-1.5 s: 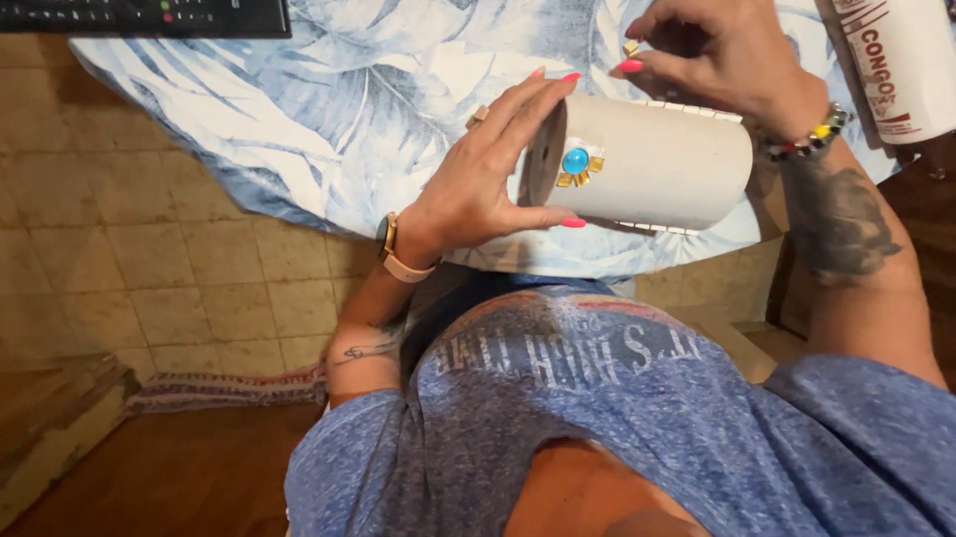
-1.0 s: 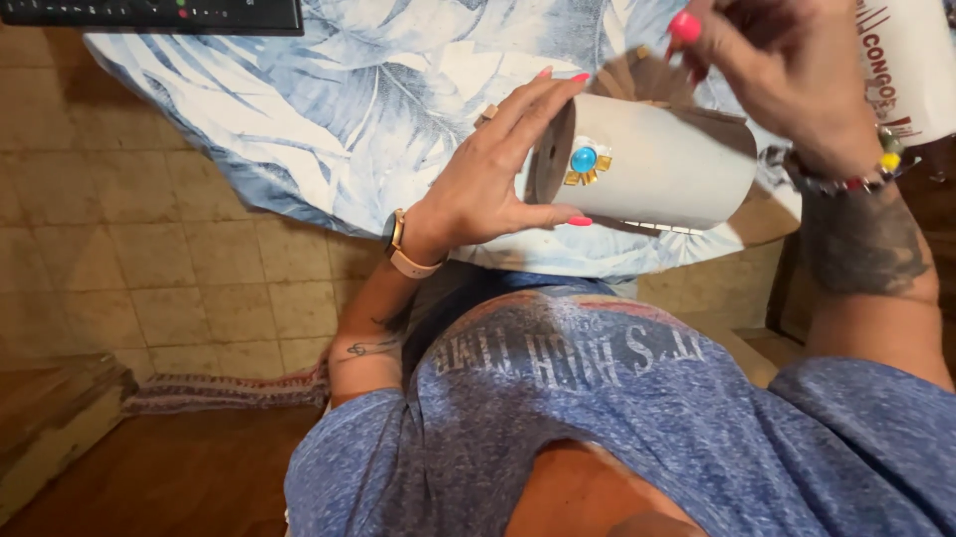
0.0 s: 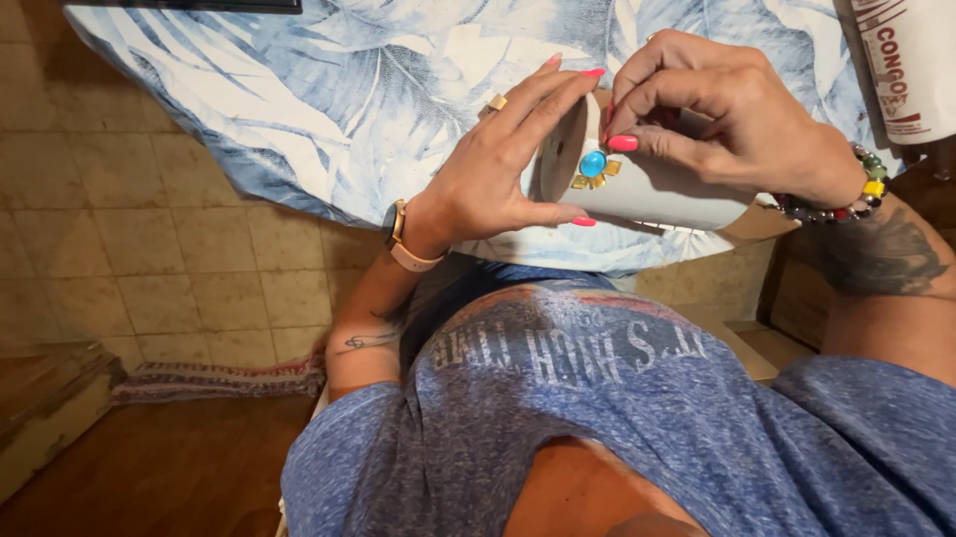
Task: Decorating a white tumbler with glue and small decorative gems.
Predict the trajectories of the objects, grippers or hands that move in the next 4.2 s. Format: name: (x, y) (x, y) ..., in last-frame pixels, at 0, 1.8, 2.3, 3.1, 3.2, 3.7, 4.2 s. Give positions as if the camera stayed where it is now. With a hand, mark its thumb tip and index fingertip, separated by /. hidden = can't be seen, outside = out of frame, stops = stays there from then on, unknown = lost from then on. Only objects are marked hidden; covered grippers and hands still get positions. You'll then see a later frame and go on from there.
small square gold gem: (648, 40) (648, 40) (628, 80) (593, 148) stops
right hand: (626, 136)/(612, 132) (673, 31)/(667, 11) (672, 20)/(668, 29) (595, 139)/(594, 132) (595, 138)/(593, 130) (609, 137)/(596, 125) (614, 133)/(602, 127)

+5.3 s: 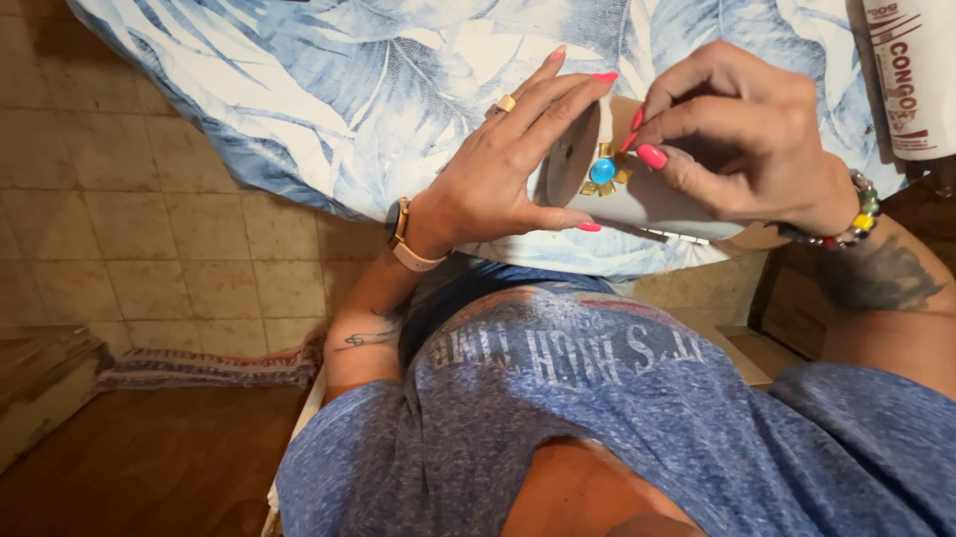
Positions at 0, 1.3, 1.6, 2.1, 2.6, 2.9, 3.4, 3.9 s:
left hand: (598, 226)/(605, 83) (592, 226)/(604, 86) (591, 228)/(603, 85) (599, 227)/(602, 82) (612, 249)/(594, 137) (616, 249)/(597, 137) (622, 245)/(599, 137) (619, 239)/(601, 138)
right hand: (650, 150)/(641, 136) (644, 170)/(619, 148) (643, 170)/(621, 148) (644, 171)/(622, 148) (649, 159)/(634, 138) (649, 153)/(631, 132) (640, 150)/(628, 129) (644, 150)/(624, 129)

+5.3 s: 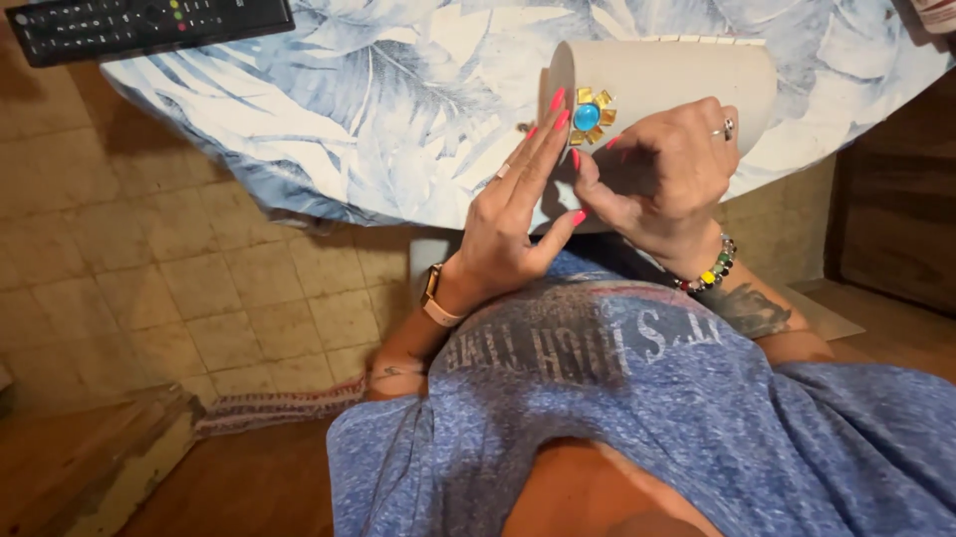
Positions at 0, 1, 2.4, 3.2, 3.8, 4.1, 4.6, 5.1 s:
right hand: (581, 147)/(626, 146) (580, 145)/(625, 151) (610, 141)/(640, 141) (625, 134)/(639, 125) (630, 130)/(629, 116) (631, 130)/(633, 114) (627, 128)/(628, 113) (646, 124)/(650, 105)

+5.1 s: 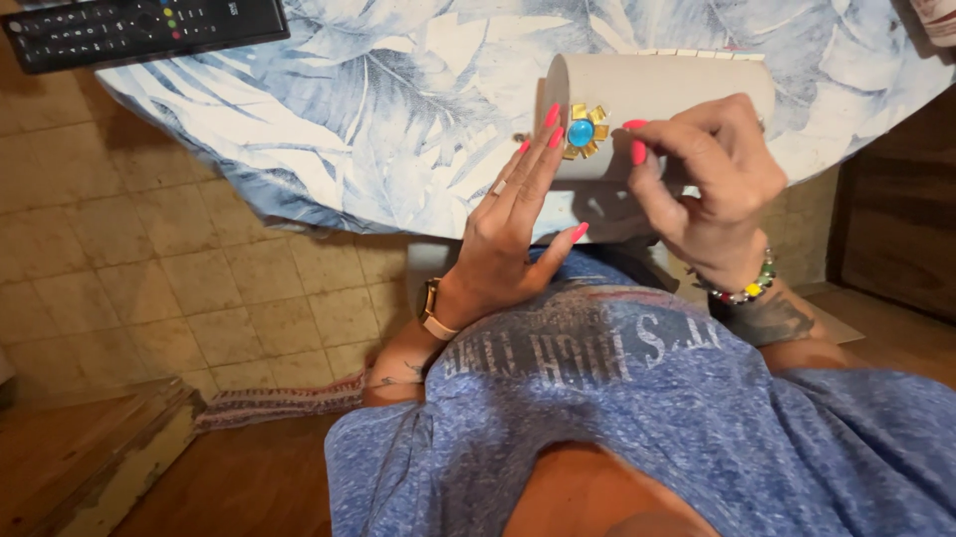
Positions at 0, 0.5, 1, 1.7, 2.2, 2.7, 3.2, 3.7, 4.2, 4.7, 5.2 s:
white cylindrical tumbler: (657, 116) (652, 105) (648, 102) (645, 106) (639, 104) (640, 104) (639, 105) (646, 108) stops
left hand: (584, 219)/(561, 139) (573, 206)/(563, 132) (573, 205)/(561, 133) (568, 206)/(561, 132) (565, 207)/(560, 133) (563, 205)/(560, 133) (565, 208)/(561, 134) (570, 209)/(561, 134) stops
right hand: (638, 146)/(642, 127) (633, 122)/(628, 112) (624, 121)/(625, 111) (623, 112)/(614, 105) (623, 134)/(615, 110) (617, 132)/(611, 106) (616, 133)/(614, 109) (633, 158)/(626, 130) (614, 175)/(613, 130) (618, 177)/(618, 142) (608, 182)/(602, 154)

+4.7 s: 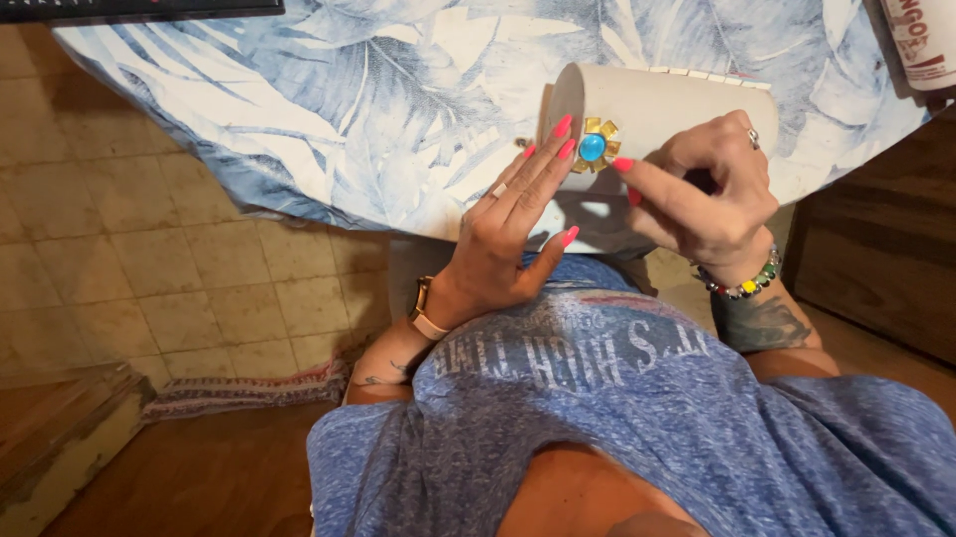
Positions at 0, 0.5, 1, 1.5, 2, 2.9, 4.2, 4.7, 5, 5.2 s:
white cylindrical tumbler: (660, 130) (661, 133) (662, 135) (671, 137) (669, 139) (668, 140) (691, 165) stops
long wooden skewer: hidden hidden hidden hidden hidden hidden hidden hidden (873, 107) outside
left hand: (575, 224)/(572, 150) (578, 226)/(573, 151) (576, 227)/(573, 150) (574, 229)/(573, 152) (576, 231)/(571, 156) (567, 224)/(571, 156) (582, 276)/(518, 65) (736, 158)/outside (801, 169)/(761, 157) (728, 198)/(710, 190)
right hand: (623, 195)/(625, 160) (613, 201)/(609, 172) (613, 206)/(622, 164) (591, 213)/(592, 186) (593, 203)/(589, 179) (722, 185)/(737, 145) unknown

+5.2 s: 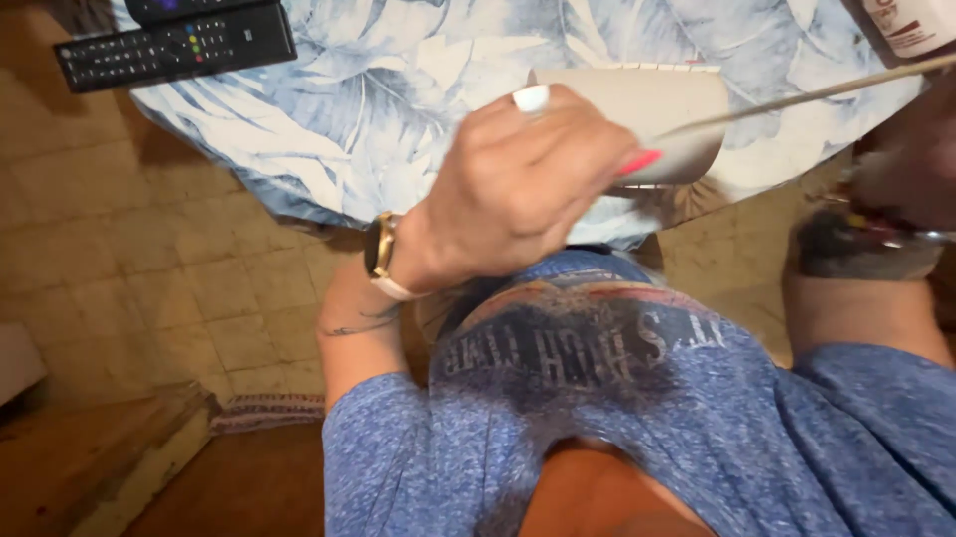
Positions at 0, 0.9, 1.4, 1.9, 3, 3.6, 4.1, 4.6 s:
white cylindrical tumbler: (642, 125) (642, 125) (633, 124) (632, 127) (632, 128) (628, 119) (634, 108) (638, 110)
long wooden skewer: (807, 97) (835, 150) (766, 190) (755, 170) (750, 169) (793, 79) (791, 67) (789, 69)
left hand: (616, 152)/(611, 151) (606, 232)/(549, 75) (589, 183)/(521, 50) (586, 184)/(522, 54) (585, 183)/(525, 60) (595, 229)/(520, 64) (610, 204)/(543, 89) (608, 205)/(543, 105)

